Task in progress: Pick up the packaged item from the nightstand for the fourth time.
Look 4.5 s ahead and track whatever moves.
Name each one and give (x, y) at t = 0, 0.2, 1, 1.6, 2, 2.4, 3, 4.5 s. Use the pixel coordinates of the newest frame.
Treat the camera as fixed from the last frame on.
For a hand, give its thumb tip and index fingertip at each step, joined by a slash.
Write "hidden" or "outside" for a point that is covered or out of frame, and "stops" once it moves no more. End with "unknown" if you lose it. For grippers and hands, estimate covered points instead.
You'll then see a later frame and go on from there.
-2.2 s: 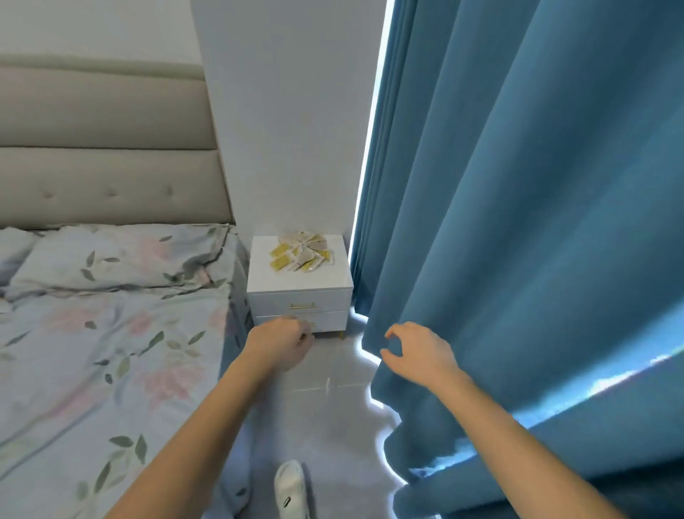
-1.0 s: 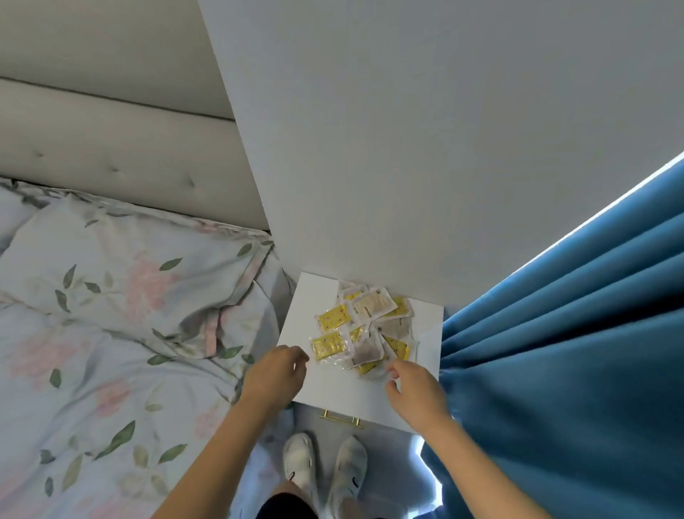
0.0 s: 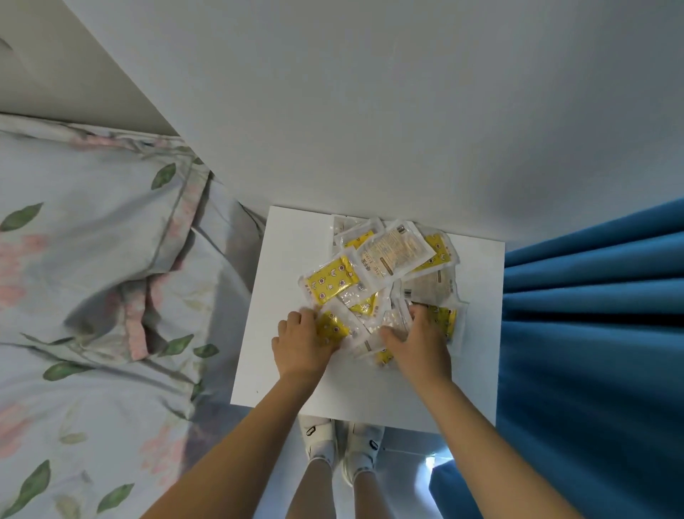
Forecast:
bunch of yellow and white packets: (336, 326) (322, 328) (276, 352) (241, 354) (245, 346) (242, 346) (213, 373) hidden
bunch of white packets with beige printed backs: (392, 253) (392, 253) (392, 253) (390, 265) (336, 289) (332, 306) (338, 327) hidden
left hand: (340, 335)/(313, 315) (329, 334)/(314, 338) (280, 336)/(285, 353) (231, 337)/(248, 332) (242, 336)/(259, 338) (237, 336)/(253, 333) (226, 370)/(228, 357) unknown
right hand: (384, 325)/(406, 307) (386, 323)/(389, 327) (381, 261)/(366, 250) (383, 273)/(379, 242) (322, 300)/(334, 270) (323, 318)/(324, 293) (325, 316)/(323, 297) unknown

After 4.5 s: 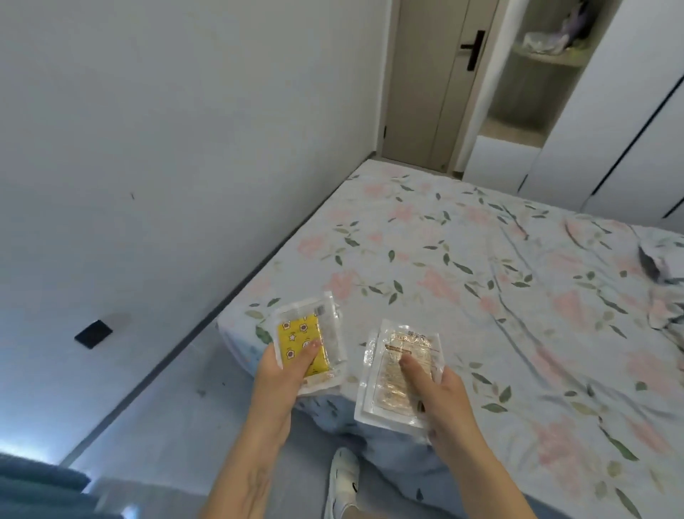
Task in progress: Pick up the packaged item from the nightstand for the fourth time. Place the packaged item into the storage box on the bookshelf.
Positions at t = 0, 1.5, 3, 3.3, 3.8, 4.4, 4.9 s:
bunch of yellow and white packets: (308, 344) (124, 104) (316, 41) (333, 31) (360, 33) (414, 25) (473, 17)
bunch of white packets with beige printed backs: (401, 377) (169, 111) (340, 43) (356, 34) (382, 35) (432, 26) (481, 24)
left hand: (319, 344)/(313, 333) (127, 102)/(128, 99) (318, 39)/(318, 39) (335, 29)/(336, 29) (362, 31)/(363, 32) (416, 24)/(417, 24) (474, 16)/(477, 16)
right hand: (401, 359)/(395, 358) (174, 105)/(174, 105) (340, 40)/(341, 41) (358, 31)/(358, 32) (383, 32)/(384, 32) (435, 22)/(435, 24) (485, 19)/(485, 21)

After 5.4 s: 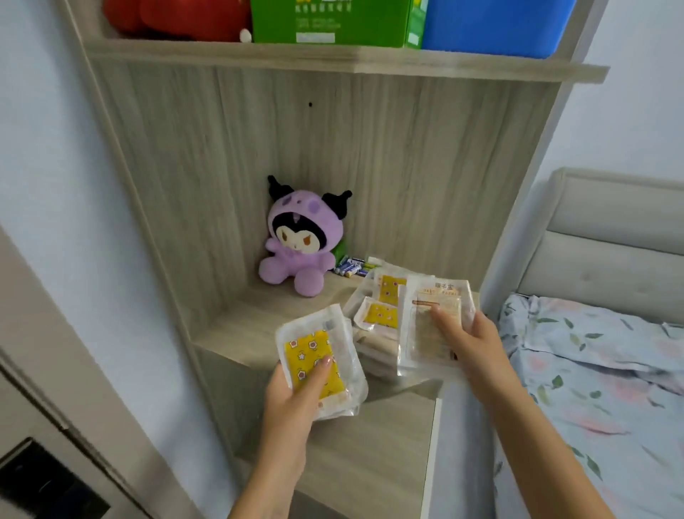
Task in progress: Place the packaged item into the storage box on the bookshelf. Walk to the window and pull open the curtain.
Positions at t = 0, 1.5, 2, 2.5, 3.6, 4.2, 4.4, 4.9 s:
bunch of yellow and white packets: (320, 362) (325, 289) (374, 275) (388, 310) (379, 339) hidden hidden hidden
bunch of white packets with beige printed backs: (436, 325) (392, 294) hidden hidden (393, 296) hidden hidden hidden
left hand: (328, 359)/(324, 350) (333, 285)/(327, 282) (371, 276)/(373, 266) (350, 294)/(358, 285) (342, 303)/(344, 298) outside outside unknown
right hand: (433, 307)/(426, 304) (390, 290)/(393, 276) (375, 277)/(373, 273) (387, 304)/(388, 293) (447, 314)/(441, 303) outside unknown

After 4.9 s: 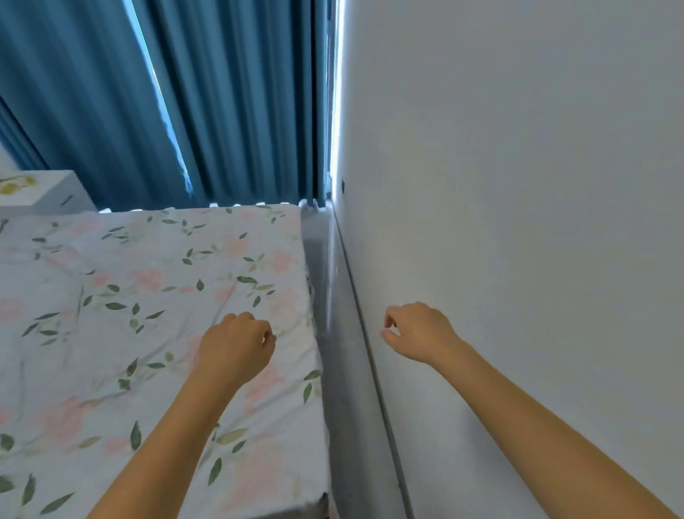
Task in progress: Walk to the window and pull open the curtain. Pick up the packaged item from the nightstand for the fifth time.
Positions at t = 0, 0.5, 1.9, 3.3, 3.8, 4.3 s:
left hand: (274, 326)/(271, 329) (310, 235)/(304, 227) (282, 101)/(281, 104) (154, 86)/(147, 88) (77, 103)/(77, 109) (23, 118)/(22, 123)
right hand: (384, 326)/(388, 322) (374, 231)/(375, 226) (311, 98)/(312, 98) (164, 78)/(157, 79) (83, 93)/(77, 96) (30, 110)/(26, 113)

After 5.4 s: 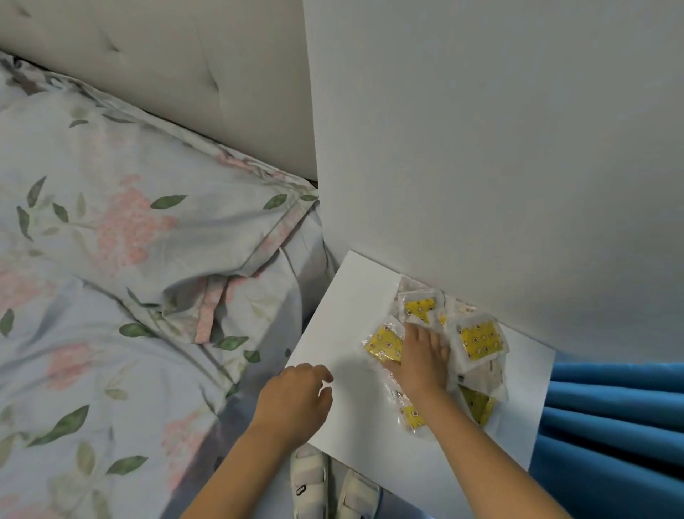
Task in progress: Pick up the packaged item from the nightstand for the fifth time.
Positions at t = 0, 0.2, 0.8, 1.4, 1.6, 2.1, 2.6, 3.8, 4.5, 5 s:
bunch of yellow patterned packets: (387, 345) (383, 345) (326, 402) (347, 381) (340, 386) (352, 385) (359, 390) (322, 432) hidden hidden
bunch of yellow patterned packets: (480, 339) (480, 339) (480, 339) (480, 339) (478, 340) (488, 337) (459, 370) (429, 406) hidden hidden
left hand: (328, 376)/(334, 366) (338, 378)/(335, 361) (337, 387)/(340, 388) (350, 362)/(361, 365) (343, 371)/(353, 371) (360, 368)/(367, 369) (368, 376)/(372, 379) (328, 412)/(334, 407) unknown
right hand: (382, 356)/(407, 319) (377, 350)/(391, 337) (389, 360)/(404, 312) (379, 351)/(393, 376) (472, 321)/(500, 339) (483, 320)/(493, 327) (455, 346)/(471, 371) (415, 407)/(417, 390) unknown

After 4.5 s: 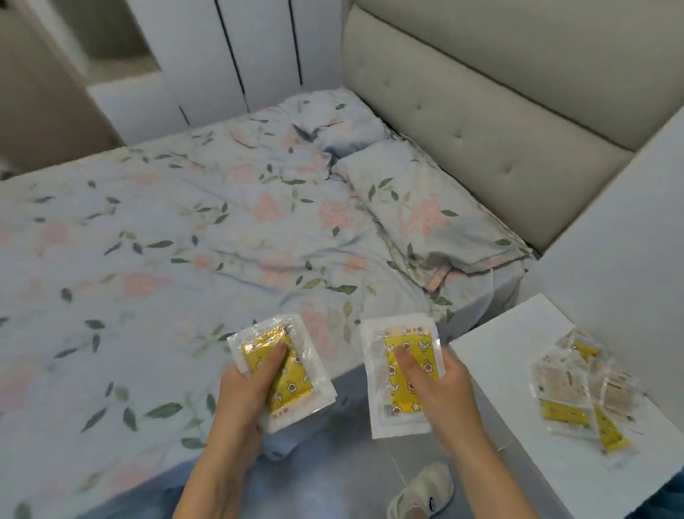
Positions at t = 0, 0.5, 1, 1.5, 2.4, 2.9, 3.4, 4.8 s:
bunch of yellow patterned packets: (281, 370) hidden hidden hidden outside outside outside outside
bunch of yellow patterned packets: (405, 373) outside outside outside outside outside outside outside
right hand: (399, 348)/(400, 349) outside outside outside outside outside outside outside

